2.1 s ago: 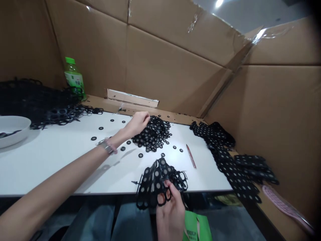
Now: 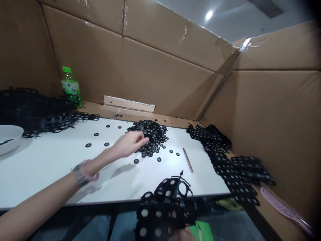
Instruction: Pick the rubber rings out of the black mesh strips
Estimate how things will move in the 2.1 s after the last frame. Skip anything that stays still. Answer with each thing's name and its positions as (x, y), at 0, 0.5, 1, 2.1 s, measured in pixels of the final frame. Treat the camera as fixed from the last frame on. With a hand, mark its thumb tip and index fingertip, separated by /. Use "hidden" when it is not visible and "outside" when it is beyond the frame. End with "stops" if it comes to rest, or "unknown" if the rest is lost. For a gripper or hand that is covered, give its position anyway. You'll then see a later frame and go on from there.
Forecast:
black mesh strip with rubber rings: hidden (147, 212) (138, 202) (143, 202)
left hand: (147, 142)/(142, 148) (144, 181)/(140, 189) (138, 179)/(133, 189) (145, 130)/(146, 131)

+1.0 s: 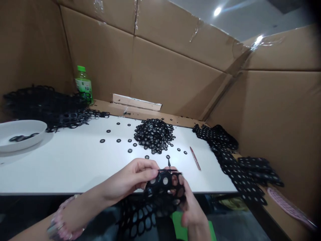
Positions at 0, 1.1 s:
left hand: (160, 172)/(155, 181) (156, 128)/(156, 129)
right hand: (170, 212)/(169, 174) (167, 183)/(171, 177)

